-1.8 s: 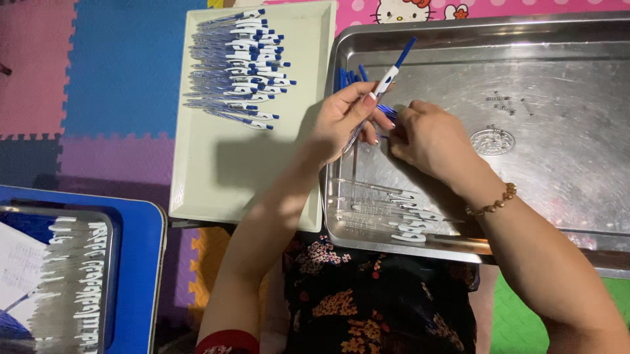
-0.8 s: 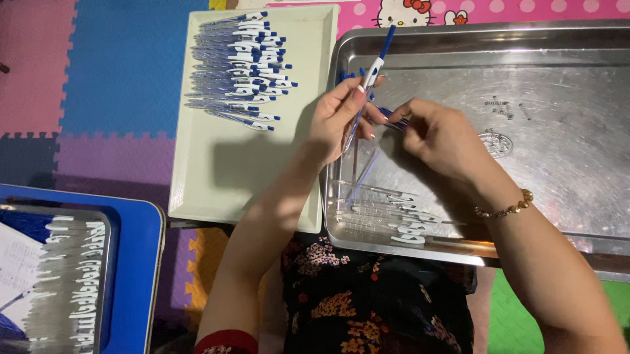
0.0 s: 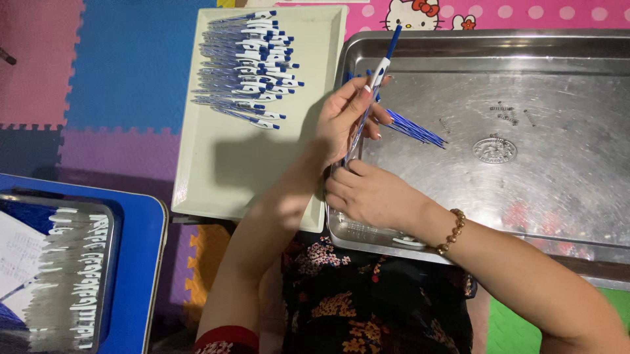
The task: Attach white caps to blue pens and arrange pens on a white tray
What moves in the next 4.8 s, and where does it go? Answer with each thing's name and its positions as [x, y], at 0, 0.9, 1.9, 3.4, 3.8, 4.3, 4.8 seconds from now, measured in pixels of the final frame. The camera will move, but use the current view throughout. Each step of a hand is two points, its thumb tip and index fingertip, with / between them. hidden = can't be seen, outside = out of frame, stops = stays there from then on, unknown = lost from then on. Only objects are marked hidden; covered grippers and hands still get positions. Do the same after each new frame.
clear pen with white clip and blue plunger: [371, 91] [382, 95] [398, 109] [404, 116] [404, 117] [401, 119] [399, 119]
thin blue ink refill: hidden [417, 115] hidden [493, 101] [495, 101] [482, 100] [480, 102]
left hand: [366, 89]/[382, 78] [377, 100]/[390, 90] [395, 116]/[401, 103] [397, 120]/[410, 114] stops
right hand: [330, 201]/[337, 196] [412, 121]/[405, 105] [415, 102]/[418, 99] [459, 71]/[475, 63] [457, 71]/[481, 68] [438, 85]/[458, 81] [436, 84]/[445, 89]

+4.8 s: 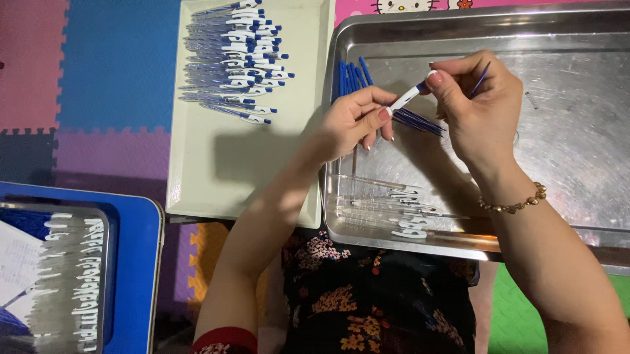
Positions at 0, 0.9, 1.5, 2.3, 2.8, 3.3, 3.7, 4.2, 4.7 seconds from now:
clear pen with white clip and blue plunger: [391, 109] [393, 107] [395, 114] [395, 117] [396, 116] [374, 101] [217, 63] hidden hidden
thin blue ink refill: [475, 88] [480, 83] [479, 88] [479, 88] [480, 89] [471, 84] [459, 74] [474, 73] [473, 76]
left hand: [388, 113]/[400, 106] [389, 118]/[411, 103] [391, 124]/[416, 105] [392, 127]/[417, 112] [393, 125]/[418, 109] [368, 107]/[382, 93] [218, 81]/[219, 58] [230, 74]/[219, 38] [376, 102]/[376, 97]
right hand: [428, 70]/[438, 75] [430, 72]/[433, 72] [437, 69]/[435, 72] [435, 73]/[446, 84] [438, 69]/[444, 79] [429, 70]/[424, 76] [431, 89]/[430, 85] [461, 78]/[450, 70] [441, 113]/[451, 106]

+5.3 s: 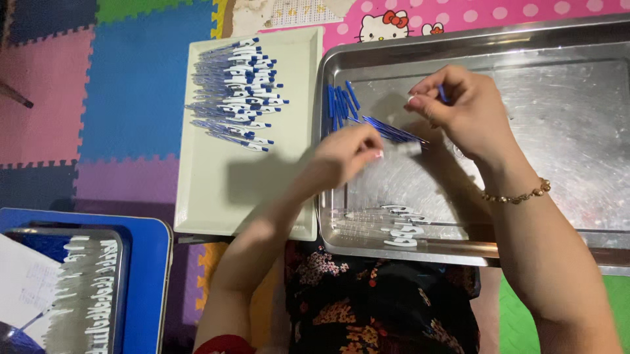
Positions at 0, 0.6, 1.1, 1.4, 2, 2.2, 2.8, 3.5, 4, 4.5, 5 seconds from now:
thin blue ink refill: [443, 95] [441, 98] [433, 103] [423, 105] [402, 110] [394, 116] hidden hidden hidden hidden hidden
clear pen barrel with white clip: [362, 152] [372, 127] [370, 132] [370, 133] [373, 133] [374, 133] [370, 132] [313, 94] [333, 105] [362, 130] [361, 129]
blue plastic pen plunger: hidden hidden hidden hidden hidden hidden hidden hidden [353, 120] [403, 102] [395, 102]
left hand: [379, 154]/[378, 153] [368, 133]/[376, 116] [369, 136]/[376, 120] [369, 135]/[375, 119] [369, 134]/[378, 122] [369, 134]/[377, 122] [365, 133]/[376, 119] [309, 98]/[309, 82] [329, 109]/[331, 93] [356, 132]/[363, 114] [358, 131]/[364, 116]
right hand: [409, 101]/[419, 96] [404, 96]/[418, 88] [396, 102]/[406, 102] [420, 99]/[396, 87] [419, 97]/[413, 101] [415, 95]/[413, 100] [380, 139]/[363, 84] [343, 159]/[327, 135] [342, 161]/[354, 158] [396, 102]/[401, 74] [396, 109]/[397, 89]

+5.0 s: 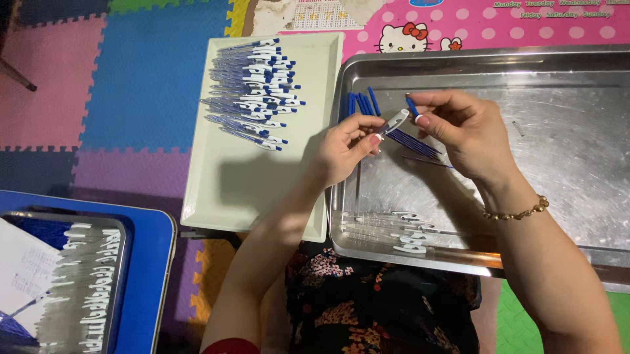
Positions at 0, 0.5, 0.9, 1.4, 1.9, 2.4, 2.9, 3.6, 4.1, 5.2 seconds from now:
blue plastic pen plunger: [415, 112] [429, 118] [436, 116] [429, 119] [420, 110] [413, 112] [401, 119] [402, 124] [401, 124] [407, 119]
left hand: [376, 138]/[382, 123] [379, 140]/[387, 127] [378, 140]/[387, 127] [379, 141]/[390, 133] [371, 133]/[386, 129] [372, 132]/[387, 128] [372, 133]/[386, 131] [375, 136]/[388, 134] [372, 137]/[385, 135] [377, 138]/[391, 137]
right hand: [417, 119]/[418, 100] [426, 120]/[417, 112] [437, 119]/[424, 111] [425, 123]/[423, 112] [429, 108]/[431, 93] [415, 111]/[428, 95] [413, 115]/[415, 108] [413, 114]/[420, 112] [410, 115]/[419, 115] [418, 107]/[421, 112]

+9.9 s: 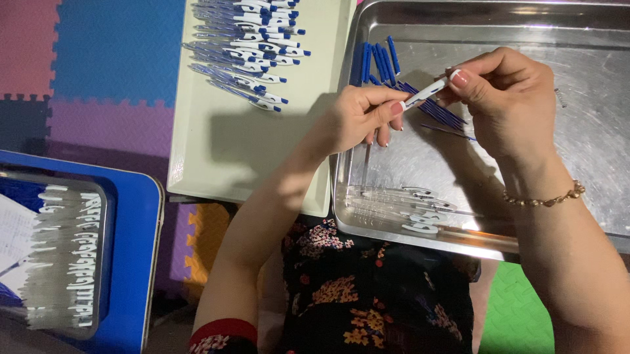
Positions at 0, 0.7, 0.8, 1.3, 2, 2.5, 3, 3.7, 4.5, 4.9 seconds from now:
clear pen barrel with white clip: [405, 104] [408, 107] [407, 106] [231, 38] hidden hidden hidden hidden hidden hidden
thin blue ink refill: [454, 134] [454, 134] [454, 134] [454, 134] [447, 140] [437, 96] [532, 24] [590, 55] [514, 59] [520, 62]
clear pen barrel with white clip: hidden hidden hidden hidden hidden [397, 193] [401, 94] [408, 109] stops
left hand: [398, 108]/[413, 101] [403, 111]/[413, 110] [400, 114]/[409, 106] [226, 41]/[231, 30] [392, 118]/[389, 116] [393, 203]/[392, 184] [398, 108]/[396, 104] [407, 120]/[407, 111] [402, 119]/[408, 105] [403, 118]/[409, 104]
right hand: [451, 77]/[458, 79] [444, 79]/[450, 82] [444, 82]/[449, 84] [522, 68]/[525, 71] [471, 135]/[471, 138] [446, 114]/[435, 91] [503, 54]/outside [557, 93]/[572, 90] [462, 69]/[475, 56] [485, 54]/[466, 54]

